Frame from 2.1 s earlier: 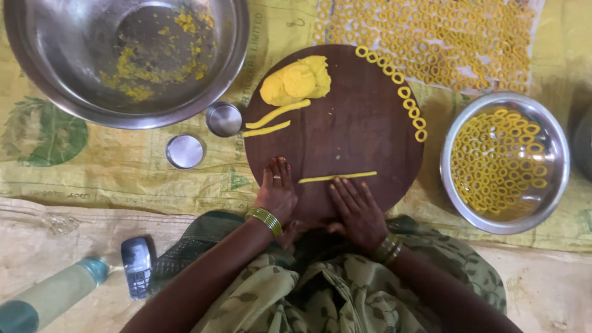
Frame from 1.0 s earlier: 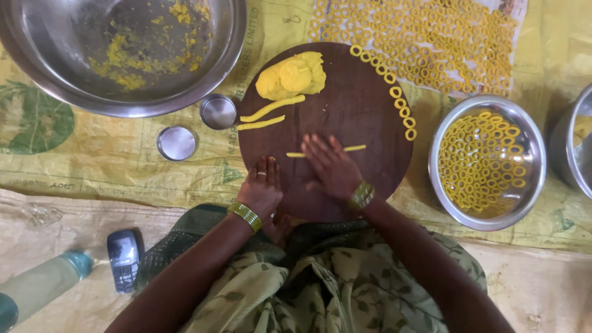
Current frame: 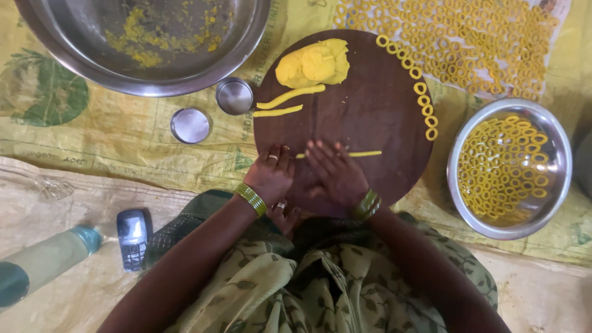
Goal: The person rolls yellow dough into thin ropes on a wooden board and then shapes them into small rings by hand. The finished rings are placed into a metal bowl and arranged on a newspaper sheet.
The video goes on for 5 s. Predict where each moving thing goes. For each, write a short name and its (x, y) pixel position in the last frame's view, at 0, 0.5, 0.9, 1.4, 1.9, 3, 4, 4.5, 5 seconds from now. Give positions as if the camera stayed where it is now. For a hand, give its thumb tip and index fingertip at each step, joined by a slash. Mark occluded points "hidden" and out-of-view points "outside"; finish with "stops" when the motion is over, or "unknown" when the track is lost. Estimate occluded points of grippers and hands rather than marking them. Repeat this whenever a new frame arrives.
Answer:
thin yellow dough rope: (339, 154) (338, 167) (333, 148) (338, 144) (336, 157) (331, 162) (336, 163) (342, 175) (343, 143)
left hand: (287, 173)/(287, 158) (258, 155)/(257, 152) (260, 159)/(258, 153) (266, 163)/(262, 155) (266, 164)/(262, 156) (284, 166)/(273, 148) (280, 164)/(270, 147) (282, 167)/(270, 152) (279, 168)/(273, 153)
right hand: (307, 195)/(309, 152) (307, 211)/(303, 173) (296, 192)/(293, 152) (308, 161)/(314, 120) (320, 191)/(324, 150) (330, 194)/(334, 151) (339, 198)/(347, 155) (347, 225)/(348, 179) (349, 165)/(358, 122)

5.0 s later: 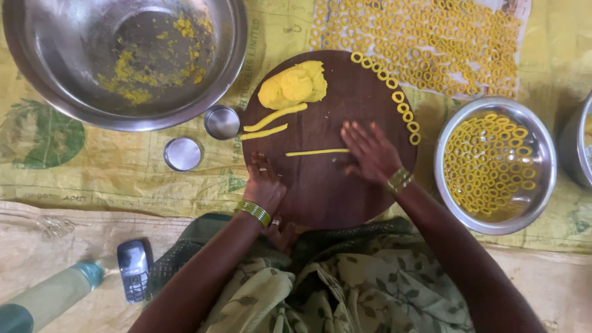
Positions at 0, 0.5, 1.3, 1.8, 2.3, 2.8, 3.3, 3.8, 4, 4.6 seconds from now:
thin yellow dough rope: (334, 151) (336, 155) (338, 145) (340, 161) (345, 178) (344, 149) (347, 160) (348, 175) (347, 161) (350, 179)
right hand: (342, 171)/(345, 130) (344, 176)/(350, 137) (355, 161)/(365, 121) (361, 190)/(368, 151) (369, 226)/(373, 182) (371, 174)/(378, 135) (379, 182)/(386, 143) (383, 207)/(389, 169) (371, 182)/(382, 143) (318, 233)/(314, 190)

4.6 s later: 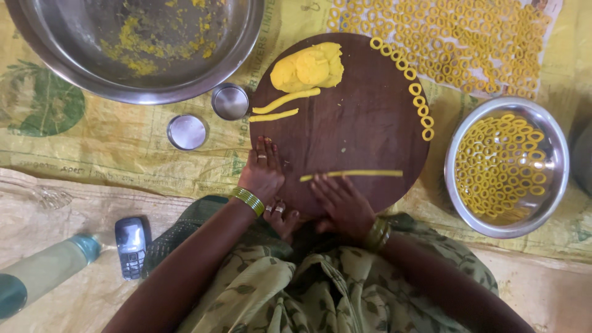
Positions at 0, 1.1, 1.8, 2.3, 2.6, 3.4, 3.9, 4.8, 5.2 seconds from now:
thin yellow dough rope: (352, 173) (351, 141) (355, 155) (353, 156) (353, 156) (354, 161) (349, 157) (345, 175) (345, 157)
left hand: (274, 165)/(272, 144) (275, 164)/(272, 143) (270, 173)/(271, 149) (269, 174)/(258, 164) (267, 165)/(260, 158) (292, 154)/(294, 150) (288, 161)/(288, 149) (281, 185)/(273, 143) (279, 181)/(270, 144)
right hand: (314, 224)/(314, 181) (298, 173)/(299, 129) (307, 197)/(312, 152) (358, 206)/(371, 171) (342, 211)/(352, 175) (326, 224)/(329, 189) (334, 213)/(339, 181) (299, 219)/(300, 175) (307, 185)/(310, 141)

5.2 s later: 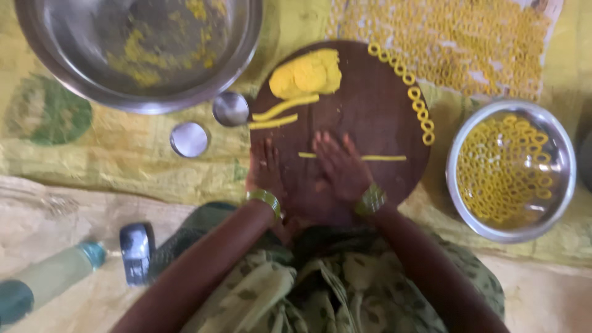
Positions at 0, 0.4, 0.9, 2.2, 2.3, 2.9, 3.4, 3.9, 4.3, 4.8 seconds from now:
thin yellow dough rope: (352, 157) (357, 155) (358, 172) (362, 163) (363, 174) (367, 179) (364, 165) (365, 183) (366, 150) (362, 153)
left hand: (287, 182)/(277, 145) (284, 173)/(279, 144) (286, 174)/(279, 144) (292, 188)/(284, 147) (293, 188)/(284, 146) (291, 167)/(282, 146) (290, 174)/(281, 155) (295, 175)/(286, 163) stops
right hand: (315, 185)/(317, 142) (329, 194)/(332, 152) (333, 231)/(335, 185) (353, 214)/(349, 171) (354, 225)/(349, 182) (369, 224)/(375, 180) (382, 190)/(384, 150) (390, 227)/(382, 187) (386, 175)/(385, 134) (386, 175)/(387, 134)

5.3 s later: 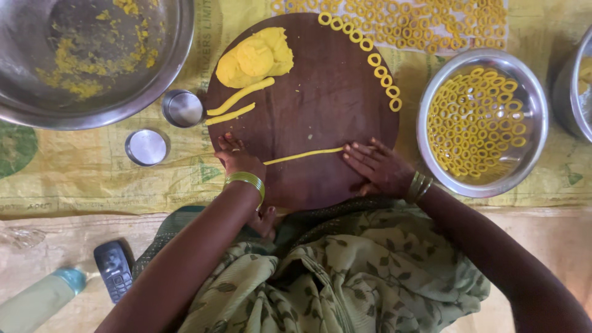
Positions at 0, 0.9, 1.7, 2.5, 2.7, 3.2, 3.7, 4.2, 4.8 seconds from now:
thin yellow dough rope: (320, 152) (322, 127) (321, 122) (321, 129) (321, 129) (320, 123) (332, 128) stops
left hand: (254, 161)/(239, 144) (252, 161)/(241, 145) (254, 161)/(243, 146) (254, 162)/(248, 148) (253, 163)/(248, 147) (256, 186)/(246, 151) (186, 215)/(189, 204) (177, 195)/(178, 188) (265, 324)/(252, 278)
right hand: (357, 194)/(345, 155) (359, 159)/(364, 119) (361, 158)/(374, 119) (379, 168)/(397, 130) (367, 180)/(382, 135) (354, 166)/(367, 127) (302, 183)/(299, 165) (318, 197)/(315, 184) outside

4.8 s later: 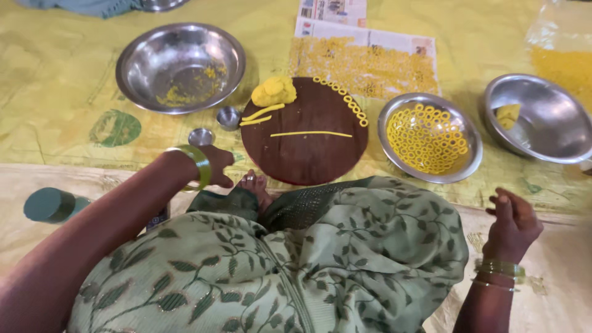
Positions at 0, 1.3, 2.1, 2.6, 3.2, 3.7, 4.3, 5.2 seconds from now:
thin yellow dough rope: (312, 132) (312, 132) (312, 132) (310, 131) (300, 96) (298, 140) (299, 149) (297, 145)
left hand: (230, 186)/(228, 165) (325, 166)/(327, 158) (257, 69)/(256, 66) (231, 69)/(232, 63) (248, 75)/(247, 68) (298, 147)/(302, 152) (305, 140)/(307, 137) (305, 134)/(309, 133)
right hand: (503, 198)/(501, 192) (433, 139)/(428, 132) (327, 139)/(332, 128) (270, 127)/(269, 123) (315, 66)/(320, 58) (328, 134)/(327, 134) (323, 138)/(322, 137) (316, 138)/(313, 137)

